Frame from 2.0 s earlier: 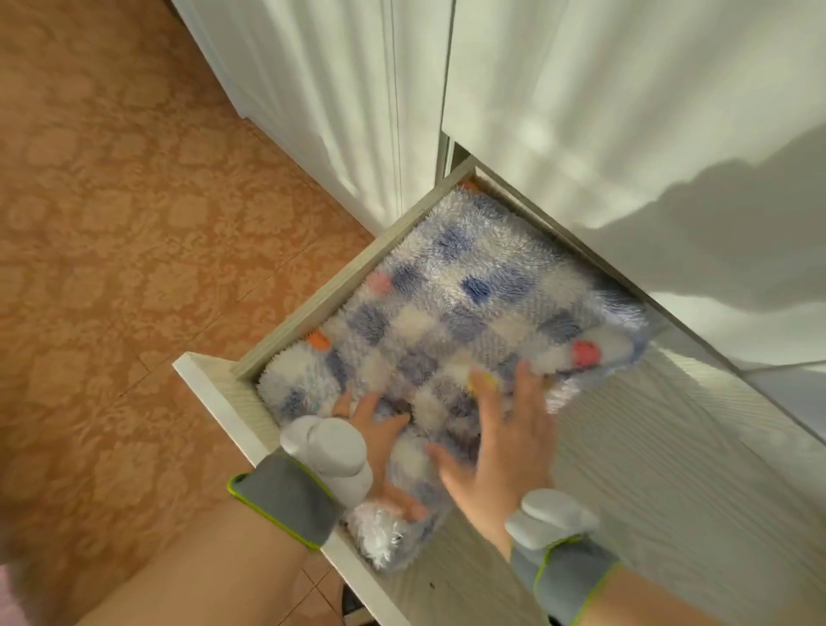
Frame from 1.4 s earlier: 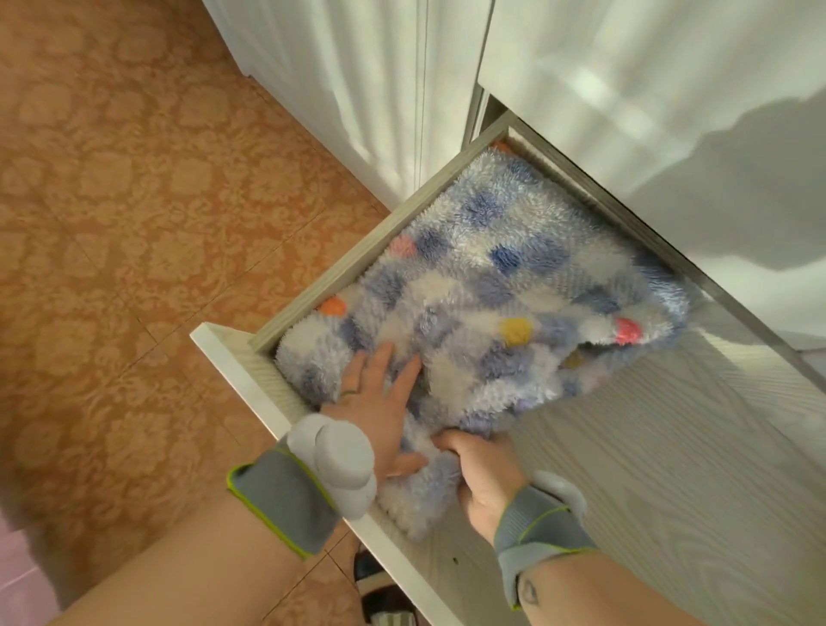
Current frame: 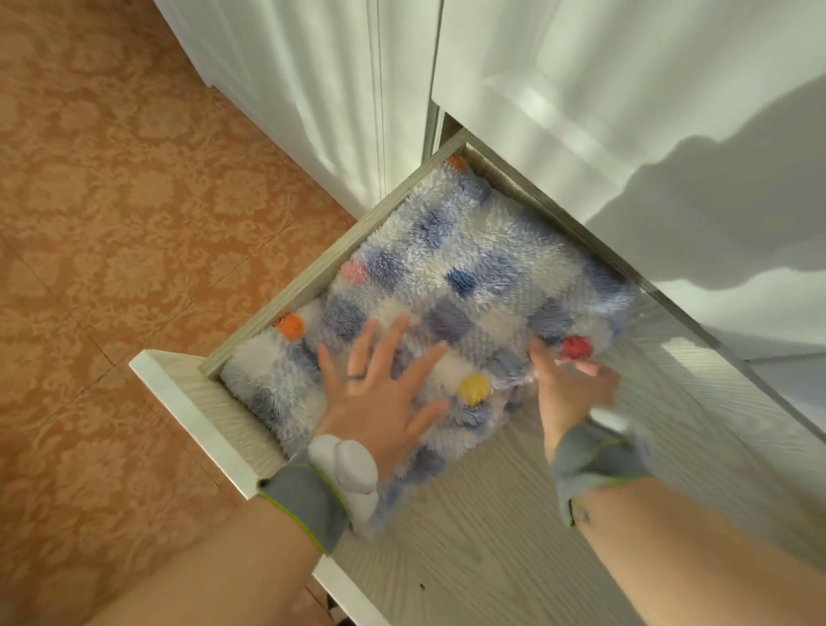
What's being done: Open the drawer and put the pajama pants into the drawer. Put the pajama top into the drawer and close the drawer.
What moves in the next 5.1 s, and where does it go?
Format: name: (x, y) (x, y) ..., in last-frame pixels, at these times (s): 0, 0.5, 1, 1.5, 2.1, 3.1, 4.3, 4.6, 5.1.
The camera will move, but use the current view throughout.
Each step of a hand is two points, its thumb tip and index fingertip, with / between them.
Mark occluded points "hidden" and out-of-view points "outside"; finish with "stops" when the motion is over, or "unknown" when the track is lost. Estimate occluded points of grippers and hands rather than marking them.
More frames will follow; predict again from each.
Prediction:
blue checked pajama pants: (426, 323) (423, 328) (425, 324) (418, 318) (559, 389) stops
left hand: (457, 402)/(448, 337) (427, 423)/(381, 322) (444, 423)/(399, 322) (437, 453)/(468, 365) outside unknown
right hand: (520, 335)/(553, 358) (401, 324)/(442, 238) (427, 341)/(449, 247) (474, 379)/(505, 291) outside unknown

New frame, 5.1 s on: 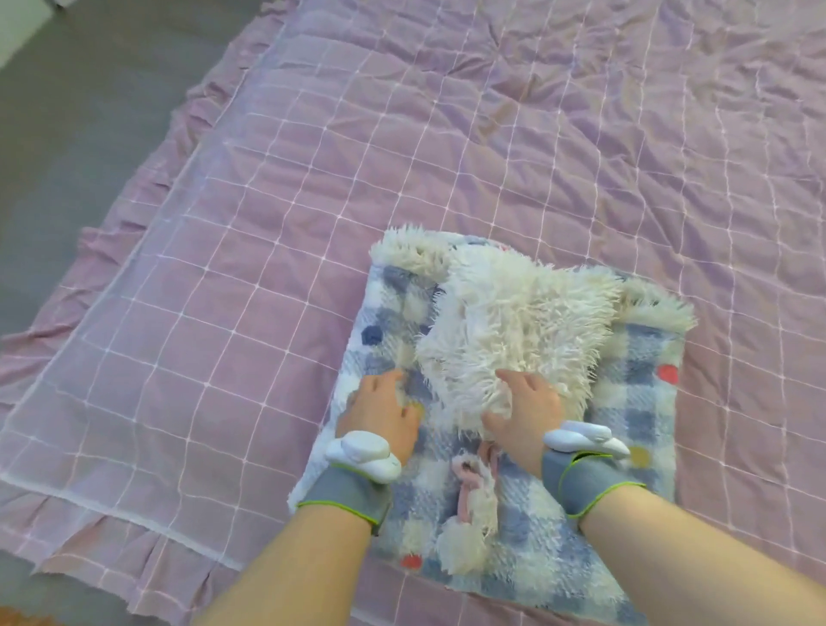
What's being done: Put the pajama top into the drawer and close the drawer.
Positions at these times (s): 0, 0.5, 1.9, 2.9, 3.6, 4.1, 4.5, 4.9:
left hand: (403, 399)/(394, 366) (394, 387)/(363, 367) (485, 410)/(452, 387) unknown
right hand: (479, 412)/(493, 369) (435, 444)/(471, 371) (614, 409)/(614, 425) unknown

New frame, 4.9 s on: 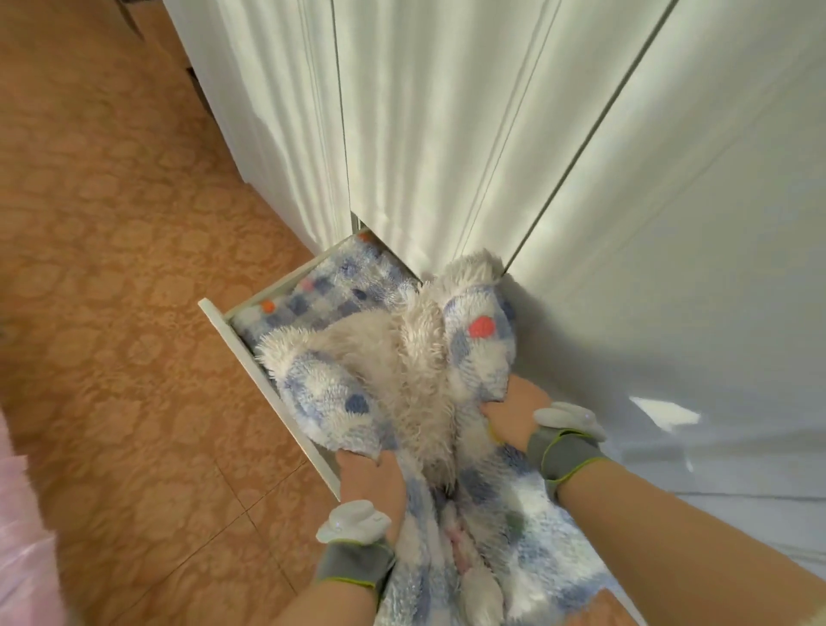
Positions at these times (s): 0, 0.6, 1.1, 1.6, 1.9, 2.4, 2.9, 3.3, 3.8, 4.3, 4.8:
checked pajama top with fluffy white hood: (432, 445) (439, 434) (433, 440) (424, 426) (428, 424) (425, 415) (435, 433) (437, 429) (434, 436) (431, 438) (432, 429)
left hand: (381, 454)/(355, 458) (405, 486)/(386, 478) (395, 444)/(354, 414) (389, 382)/(359, 362) (384, 401)/(366, 381) (387, 393)/(383, 372) (376, 434)/(385, 395) (347, 462)/(361, 434) (339, 434)/(345, 411) (383, 525)/(400, 513) (480, 459)/(495, 455)
right hand: (482, 390)/(479, 396) (494, 378)/(495, 386) (473, 386)/(477, 342) (406, 359)/(399, 324) (413, 380)/(419, 346) (385, 389)/(401, 349) (435, 451)/(423, 404) (396, 537)/(393, 493) (407, 534)/(389, 491) (448, 611)/(429, 569) (505, 478)/(519, 442)

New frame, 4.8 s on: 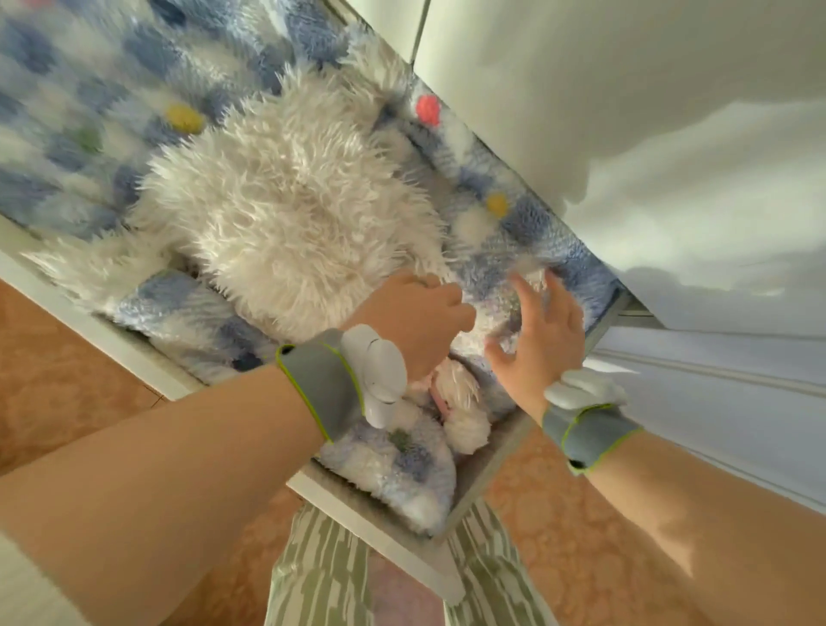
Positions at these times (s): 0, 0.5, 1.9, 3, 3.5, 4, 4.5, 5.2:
checked pajama top with fluffy white hood: (361, 278) (342, 246) (371, 288) (359, 287) (363, 288) (362, 284) (355, 274) (434, 122)
left hand: (448, 318)/(473, 307) (473, 258)/(483, 223) (346, 152)/(342, 116) (357, 298)/(354, 226) (373, 331)/(391, 285) (328, 352)/(363, 312) (226, 329)/(242, 331) (113, 310)/(193, 312)
right hand: (488, 336)/(510, 279) (475, 320)/(507, 247) (348, 129)/(358, 67) (371, 348)/(372, 281) (437, 351)/(430, 330) (414, 408)/(414, 378) (377, 450)/(385, 429) (230, 416)/(231, 359)

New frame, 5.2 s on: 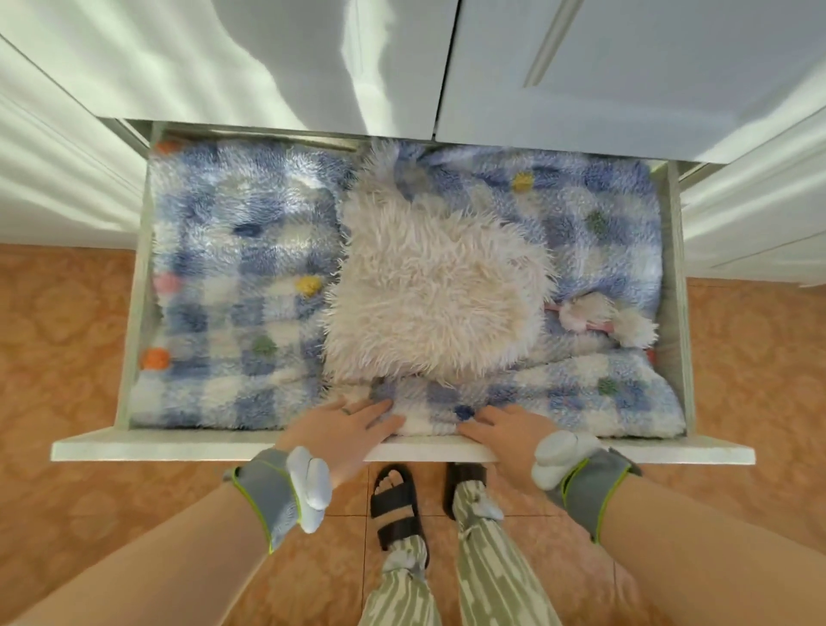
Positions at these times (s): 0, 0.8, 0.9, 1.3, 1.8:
white wooden drawer: (407, 303) (412, 230) (413, 224) (416, 206) (416, 193)
left hand: (366, 441)/(408, 406) (357, 242)/(373, 210) (343, 251)/(363, 224) (389, 217)/(377, 169) (394, 182)/(376, 144)
right hand: (493, 454)/(453, 420) (496, 242)/(485, 215) (495, 243)/(492, 222) (474, 210)/(475, 181) (469, 179)/(476, 150)

